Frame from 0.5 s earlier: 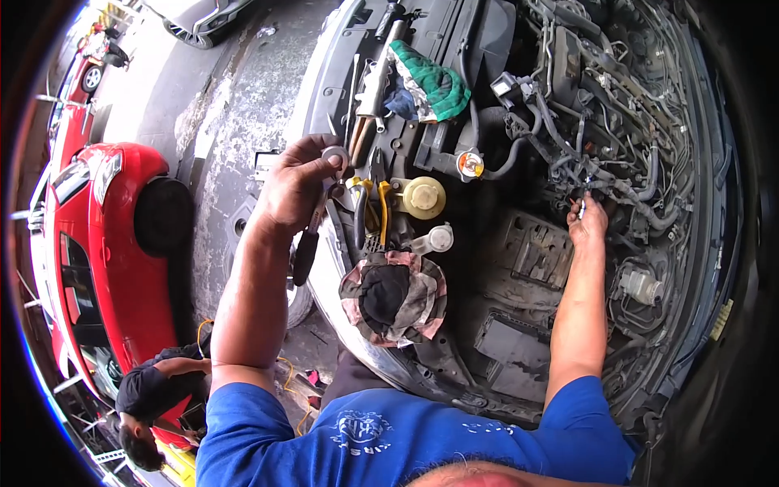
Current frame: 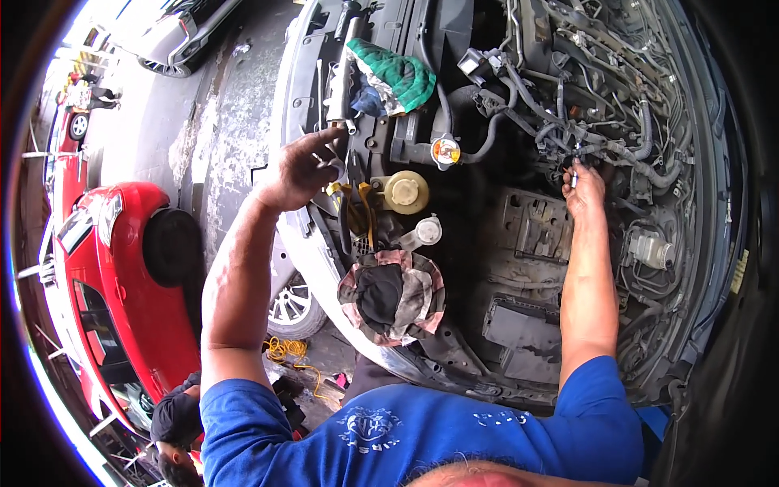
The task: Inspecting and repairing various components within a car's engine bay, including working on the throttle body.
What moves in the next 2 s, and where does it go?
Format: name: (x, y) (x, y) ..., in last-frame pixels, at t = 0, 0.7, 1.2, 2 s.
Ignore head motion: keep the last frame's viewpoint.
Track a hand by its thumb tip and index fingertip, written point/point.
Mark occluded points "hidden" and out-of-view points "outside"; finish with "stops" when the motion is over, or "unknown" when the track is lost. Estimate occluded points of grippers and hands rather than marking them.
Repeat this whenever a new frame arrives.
ratchet wrench with black handle: (340, 205) (458, 217) (535, 195) (529, 193)
left hand: (331, 173)/(339, 134) (464, 226)/(474, 202) (582, 213)/(590, 202) (569, 204)/(576, 190)

